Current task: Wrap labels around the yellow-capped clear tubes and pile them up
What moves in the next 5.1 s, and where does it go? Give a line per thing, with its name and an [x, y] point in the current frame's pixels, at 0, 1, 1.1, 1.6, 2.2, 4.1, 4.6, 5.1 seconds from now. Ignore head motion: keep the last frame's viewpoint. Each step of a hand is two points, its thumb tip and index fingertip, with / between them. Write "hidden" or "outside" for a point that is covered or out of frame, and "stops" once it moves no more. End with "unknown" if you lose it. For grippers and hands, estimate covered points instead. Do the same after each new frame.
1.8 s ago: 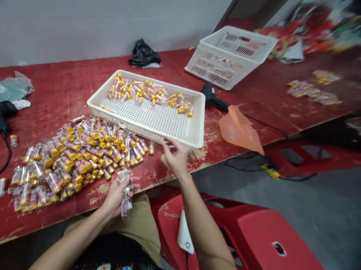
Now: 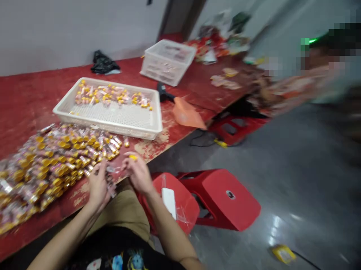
bunch of printed label sleeves: [111, 184] [125, 186] [126, 183] [121, 189] [122, 189] [107, 184] [107, 196] [108, 205]
yellow-capped clear tube: [131, 158] [143, 171] [144, 176] [138, 174] [138, 173] [127, 140] [127, 140] hidden
yellow-capped clear tube: hidden hidden hidden hidden hidden [119, 164] [125, 177] [133, 195]
left hand: [113, 158]/[110, 167] [133, 160]/[126, 159] [138, 166]/[130, 158] [139, 181]/[133, 161] [142, 182]/[134, 161] [109, 161]/[106, 162] [108, 169]/[107, 169] [108, 177]/[110, 179]
right hand: [129, 160]/[125, 160] [153, 178]/[151, 170] [153, 184]/[149, 176] [142, 181]/[143, 174] [142, 178]/[142, 174] [102, 166]/[102, 164] unknown

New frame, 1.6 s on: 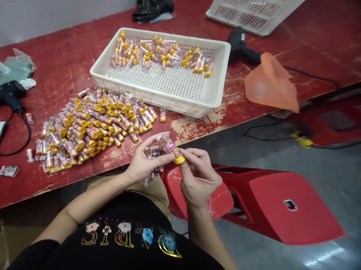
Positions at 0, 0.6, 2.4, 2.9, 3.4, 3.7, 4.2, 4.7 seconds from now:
bunch of printed label sleeves: [151, 161] [153, 162] [134, 154] [133, 165] [135, 173] [131, 174] [131, 168] [133, 165]
yellow-capped clear tube: [172, 149] [172, 149] [162, 110] [162, 110] hidden hidden hidden hidden
yellow-capped clear tube: hidden hidden [150, 136] [156, 150] [165, 170] [157, 167] [148, 159] [148, 155]
left hand: [177, 157]/[169, 134] [180, 159]/[170, 135] [139, 131]/[134, 132] [137, 139]/[135, 139] [139, 146]/[139, 150] [139, 151]/[139, 152] [146, 152]/[144, 146] [151, 157]/[146, 142]
right hand: [177, 158]/[182, 150] [178, 155]/[180, 150] [131, 135]/[130, 133] unknown

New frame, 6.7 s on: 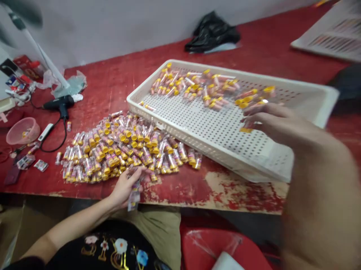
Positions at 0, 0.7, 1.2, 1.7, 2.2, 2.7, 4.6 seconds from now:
bunch of printed label sleeves: [135, 194] [122, 196] [120, 197] [125, 196] [124, 200] [132, 208] [141, 185]
yellow-capped clear tube: [251, 120] [144, 191] [150, 201] [168, 202] [149, 197] [147, 198] hidden
left hand: [145, 168]/[148, 170] [126, 173]/[128, 180] [130, 177]/[132, 181] [136, 176]/[137, 183] [138, 186]/[142, 186] [153, 216]/[153, 184] [149, 162]/[149, 167]
right hand: [260, 106]/[252, 112] [142, 184]/[142, 181] [145, 202]/[144, 193] [164, 206]/[172, 194] [159, 215]/[159, 202] [153, 208]/[154, 208] [207, 122]/[208, 116]

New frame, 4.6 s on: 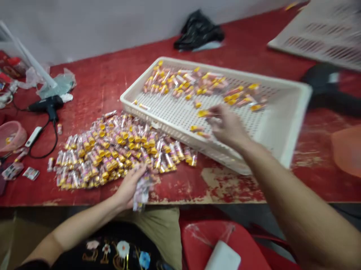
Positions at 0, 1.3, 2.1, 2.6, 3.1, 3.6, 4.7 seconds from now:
bunch of printed label sleeves: [142, 191] [133, 202] [126, 199] [131, 204] [132, 209] [123, 200] [132, 203]
yellow-capped clear tube: [208, 113] [170, 210] [152, 212] [153, 208] [153, 206] [147, 207] [151, 205]
left hand: [149, 167]/[149, 170] [145, 184]/[143, 182] [150, 202]/[144, 189] [153, 207]/[148, 192] [153, 209]/[148, 188] [136, 185]/[139, 184] [151, 197]/[148, 186]
right hand: [203, 122]/[202, 116] [155, 207]/[173, 202] [157, 227]/[153, 210] [159, 223]/[156, 208] [159, 215]/[160, 210] [156, 212]/[154, 213] [157, 209]/[159, 209]

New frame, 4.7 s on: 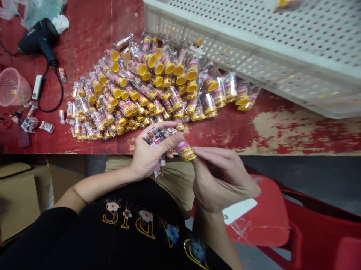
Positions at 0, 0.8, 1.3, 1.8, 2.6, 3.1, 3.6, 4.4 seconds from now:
bunch of printed label sleeves: [156, 146] [153, 154] [155, 145] [158, 141] [159, 148] [159, 152] [160, 156] [166, 159]
yellow-capped clear tube: [182, 147] [231, 79] hidden hidden hidden hidden hidden hidden
yellow-capped clear tube: hidden hidden [282, 3] [202, 123] [247, 146] [199, 155] [185, 151] [187, 144]
left hand: [187, 135]/[178, 126] [163, 128]/[166, 125] [174, 119]/[168, 121] [173, 110]/[166, 117] [172, 115]/[163, 127] [175, 121]/[177, 130] [175, 123]/[184, 133] [205, 154]/[188, 147]
right hand: [187, 152]/[197, 149] [235, 86]/[236, 83] outside [177, 121]/[187, 114] [258, 151]/[272, 126] [216, 168]/[221, 156] [190, 161]/[194, 156] [193, 154]/[202, 150]

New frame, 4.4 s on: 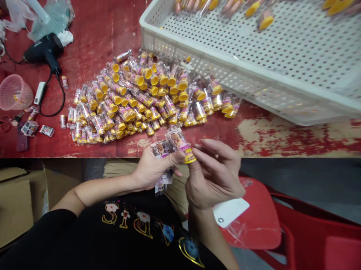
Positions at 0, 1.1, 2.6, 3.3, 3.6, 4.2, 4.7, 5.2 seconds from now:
bunch of printed label sleeves: [163, 159] [142, 154] [173, 135] [151, 154] [151, 148] [157, 144] [151, 155] [152, 157]
yellow-capped clear tube: [266, 19] [266, 19] [266, 19] [266, 19] [245, 53] [198, 128] [194, 143] [180, 145]
left hand: [195, 151]/[183, 149] [148, 126]/[152, 130] [208, 116]/[199, 102] [156, 126]/[165, 128] [161, 110]/[168, 111] [175, 114]/[166, 122] [163, 118]/[159, 129] [169, 125]/[166, 130]
right hand: [187, 155]/[194, 150] [201, 81]/[211, 67] [211, 140]/[303, 110] [284, 0]/[280, 5] outside [176, 115]/[177, 128] [188, 146]/[197, 129] [186, 164]/[186, 145]

